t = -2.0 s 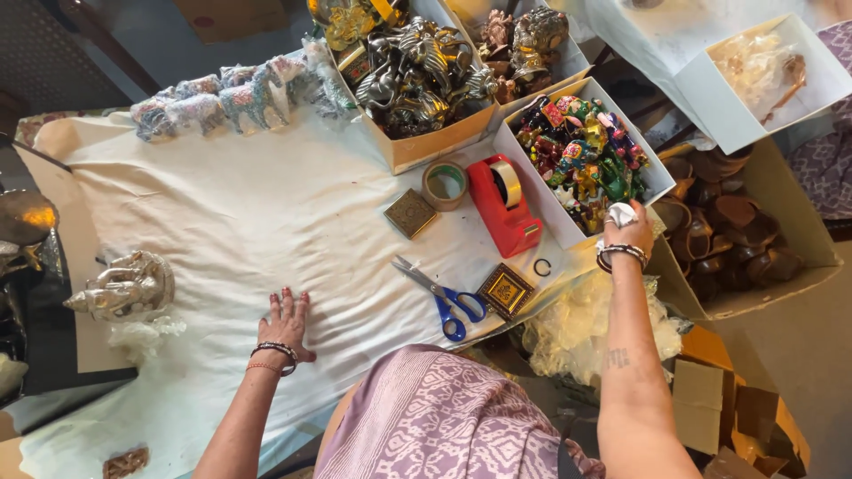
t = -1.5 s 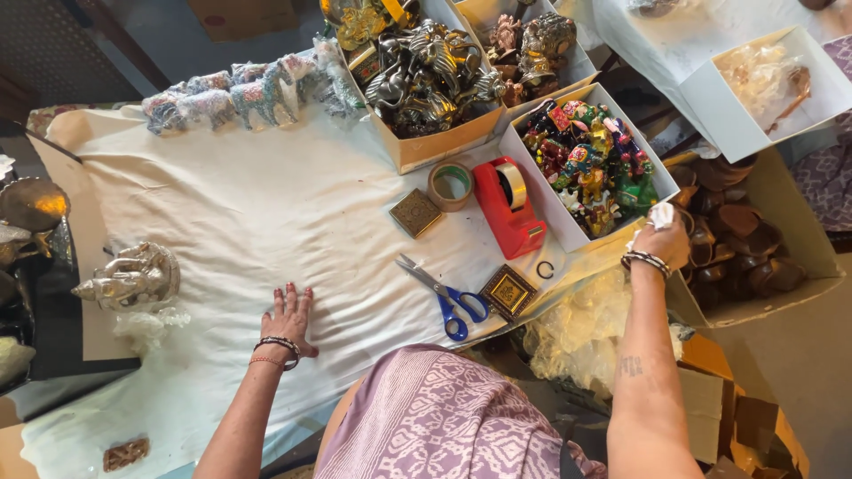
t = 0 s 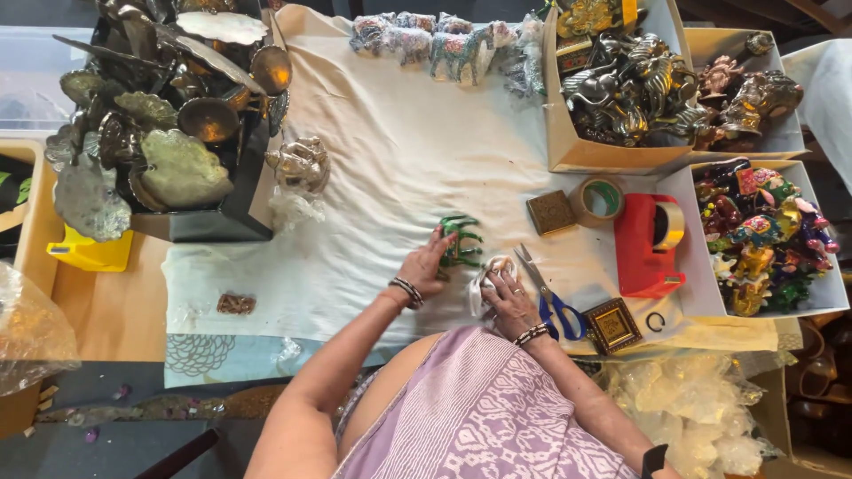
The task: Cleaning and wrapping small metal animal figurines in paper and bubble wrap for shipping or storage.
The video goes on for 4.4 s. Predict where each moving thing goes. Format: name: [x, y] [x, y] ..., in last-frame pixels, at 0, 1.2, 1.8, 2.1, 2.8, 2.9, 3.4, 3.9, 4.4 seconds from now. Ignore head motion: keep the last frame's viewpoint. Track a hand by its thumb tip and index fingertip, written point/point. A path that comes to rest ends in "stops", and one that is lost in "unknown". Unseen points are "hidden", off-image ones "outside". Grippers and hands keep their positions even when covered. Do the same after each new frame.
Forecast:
green painted horse figurine: [457, 242] [427, 258] [462, 250] [462, 254] [471, 258] [474, 254] [460, 258] [474, 259] [473, 256]
white cleaning cloth: [490, 282] [449, 239] [485, 283] [501, 253] [481, 236] [493, 238] [473, 260] [502, 249] [487, 258]
left hand: [443, 276]/[446, 233] [432, 269]/[428, 251] [444, 258]/[436, 246] [451, 261]/[446, 250] [464, 269]/[452, 261] [464, 269]/[452, 261] [462, 266]/[451, 260] [460, 268]/[448, 260] [473, 277]/[463, 259]
right hand: [490, 312]/[482, 289] [442, 255]/[439, 231] [485, 292]/[482, 282] [520, 250]/[515, 248] [496, 224]/[492, 227] [501, 227]/[501, 234] [469, 231]/[470, 233] [504, 235]/[499, 243] [487, 242]/[478, 239]

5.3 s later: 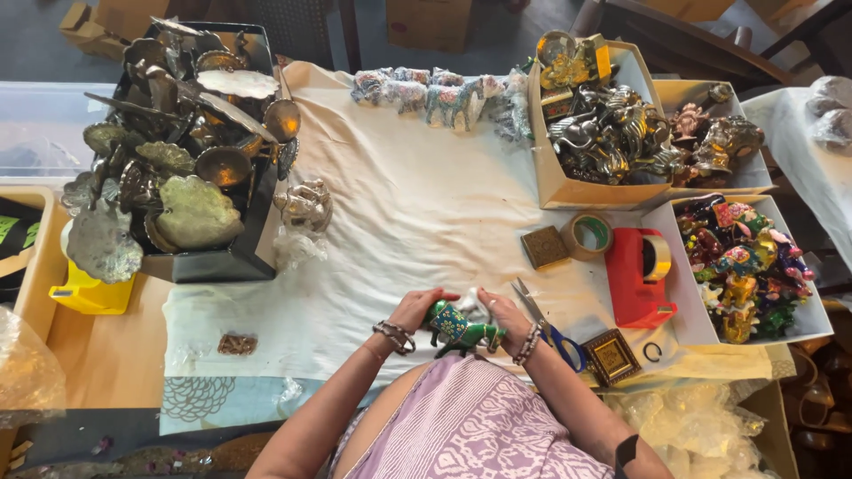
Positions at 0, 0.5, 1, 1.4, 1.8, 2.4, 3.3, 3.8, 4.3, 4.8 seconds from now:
green painted horse figurine: [459, 327] [431, 279] [423, 276] [422, 275] [406, 244] [443, 289] [453, 287] [455, 292] [462, 288] [510, 290]
white cleaning cloth: [473, 302] [503, 267] [455, 287] [451, 265] [449, 310] [460, 269] [489, 251] [499, 279] [521, 259] [543, 268]
left hand: [441, 288]/[456, 297] [410, 262]/[420, 272] [433, 260]/[439, 262] [438, 262]/[435, 262] [381, 237]/[382, 239] [458, 298]/[448, 280] [454, 280]/[451, 270] [449, 280]/[450, 274] [456, 280]/[451, 269] [517, 291]/[507, 278]
right hand: [481, 288]/[469, 301] [513, 265]/[514, 267] [455, 260]/[454, 255] [457, 268]/[461, 250] [464, 309]/[445, 292] [471, 269]/[473, 271] [496, 253]/[494, 251] [517, 259]/[494, 255] [527, 260]/[527, 256] [562, 262]/[541, 262]

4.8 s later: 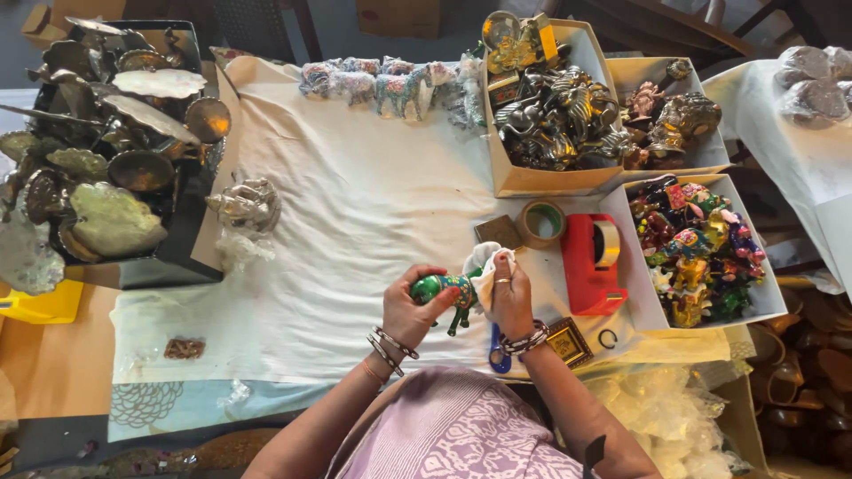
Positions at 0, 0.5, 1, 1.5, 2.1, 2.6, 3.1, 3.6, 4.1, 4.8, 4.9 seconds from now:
green painted horse figurine: [447, 290] [468, 302] [416, 301] [364, 284] [378, 302] [370, 268] [358, 278] [344, 255] [358, 264] [358, 270] [356, 273]
white cleaning cloth: [485, 265] [506, 282] [504, 247] [416, 263] [399, 263] [422, 273] [391, 273] [435, 257] [395, 273] [385, 274] [393, 276]
left hand: [453, 291]/[445, 277] [455, 291]/[455, 284] [399, 283]/[407, 281] [359, 276]/[359, 266] [362, 273]/[384, 291] [352, 254]/[367, 253] [370, 284]/[374, 266] [358, 256]/[359, 241] [353, 244]/[366, 244] [351, 245]/[365, 245] [353, 251]/[366, 252]
right hand: [502, 258]/[485, 259] [515, 262]/[506, 266] [528, 229]/[505, 230] [414, 262]/[424, 263] [417, 256]/[403, 254] [432, 265]/[418, 265] [384, 272]/[390, 282] [419, 264]/[423, 266] [381, 284]/[399, 276] [396, 288]/[399, 269] [391, 289]/[396, 280]

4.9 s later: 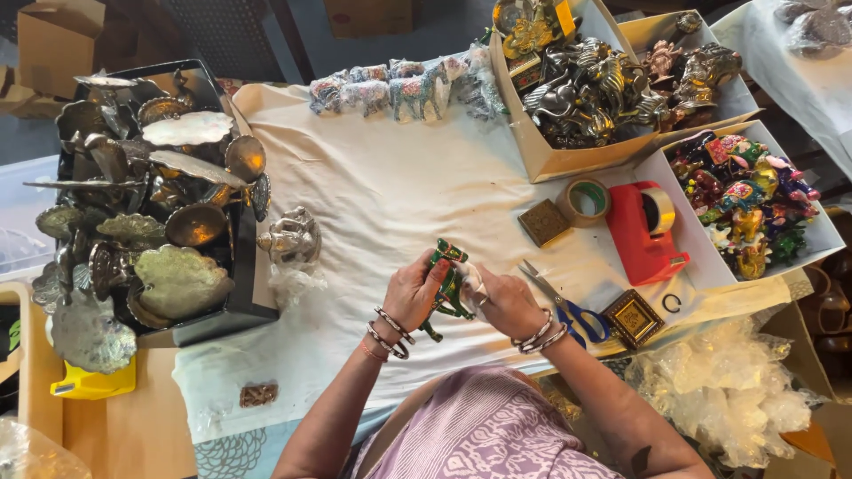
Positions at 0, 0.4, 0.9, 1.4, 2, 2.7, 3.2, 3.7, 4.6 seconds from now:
green painted horse figurine: [447, 282] [439, 285] [446, 278] [428, 266] [457, 266] [441, 264] [452, 277] [441, 252] [449, 259]
white cleaning cloth: [470, 278] [486, 282] [474, 276] [507, 279] [495, 303] [517, 249] [477, 258] [503, 263] [539, 242]
left hand: [444, 260]/[450, 259] [427, 249]/[448, 257] [420, 245]/[445, 249] [405, 239]/[424, 232] [433, 250]/[442, 248] [439, 262]/[435, 250] [472, 274]/[460, 272] [430, 240]/[433, 249] [458, 278]/[442, 240]
right hand: [472, 292]/[473, 282] [494, 264]/[475, 270] [460, 294]/[455, 288] [501, 276]/[492, 279] [485, 285]/[469, 281] [506, 258]/[507, 254] [484, 253]/[477, 260] [503, 260]/[492, 266] [530, 245]/[522, 243]

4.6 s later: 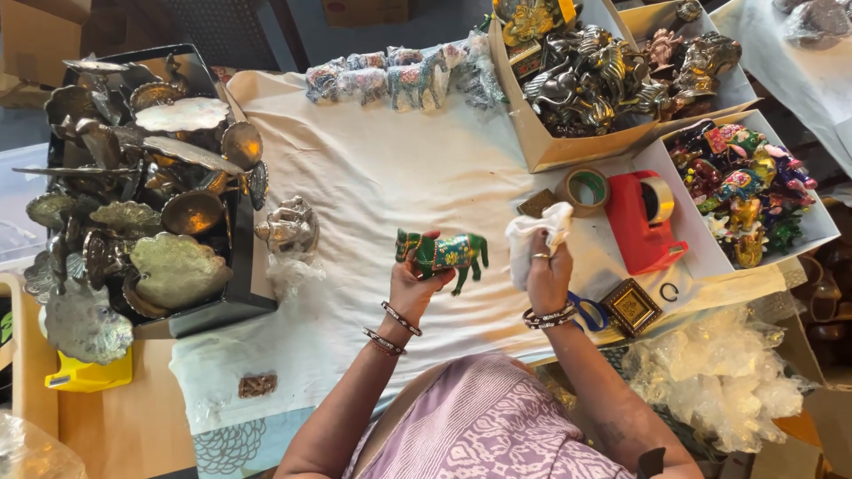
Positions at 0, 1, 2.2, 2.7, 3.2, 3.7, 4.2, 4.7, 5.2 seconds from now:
green painted horse figurine: [446, 253] [445, 268] [460, 288] [448, 281] [451, 290] [434, 248] [432, 251] [431, 242] [428, 235]
white cleaning cloth: [535, 236] [492, 262] [494, 222] [485, 250] [502, 248] [499, 255] stops
left hand: [455, 272]/[438, 234] [453, 282]/[452, 256] [476, 294]/[459, 276] [469, 287]/[451, 272] [445, 272]/[456, 292] [440, 262]/[420, 242] [438, 267]/[421, 236] [431, 257]/[423, 231] [428, 250]/[419, 220]
right hand: [526, 238]/[518, 237] [472, 285]/[492, 273] [487, 243]/[490, 239] [475, 267]/[479, 263] [498, 264]/[502, 257] [496, 293]/[502, 262] stops

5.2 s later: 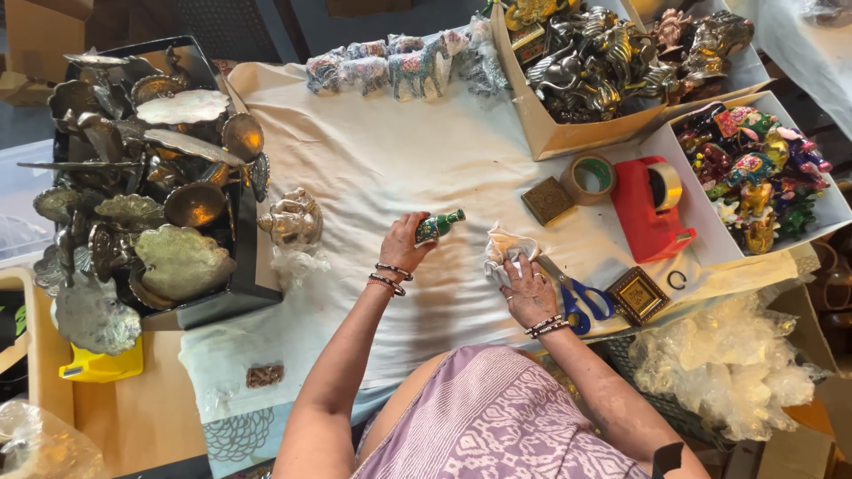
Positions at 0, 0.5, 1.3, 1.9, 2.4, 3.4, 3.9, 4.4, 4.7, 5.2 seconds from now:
white cleaning cloth: [509, 251] [509, 250] [588, 224] [603, 222] stops
piece of bubble wrap: hidden hidden hidden hidden hidden hidden hidden [743, 307] [744, 310] [825, 282]
left hand: [435, 243]/[426, 213] [414, 279]/[372, 244] [413, 282]/[381, 252] [410, 279]/[379, 250] [393, 271]/[366, 252] [385, 274]/[365, 258] [386, 278]/[366, 262] [386, 278]/[365, 262] [399, 277]/[377, 262] [553, 273]/[554, 252]
right hand: [503, 289]/[507, 261] [503, 289]/[507, 261] [577, 246]/[601, 214] [529, 304]/[527, 282] [673, 299]/[669, 299] [742, 314]/[761, 314] [664, 312]/[667, 305] [732, 297]/[754, 285] [777, 297]/[779, 298] [835, 250]/[841, 253]

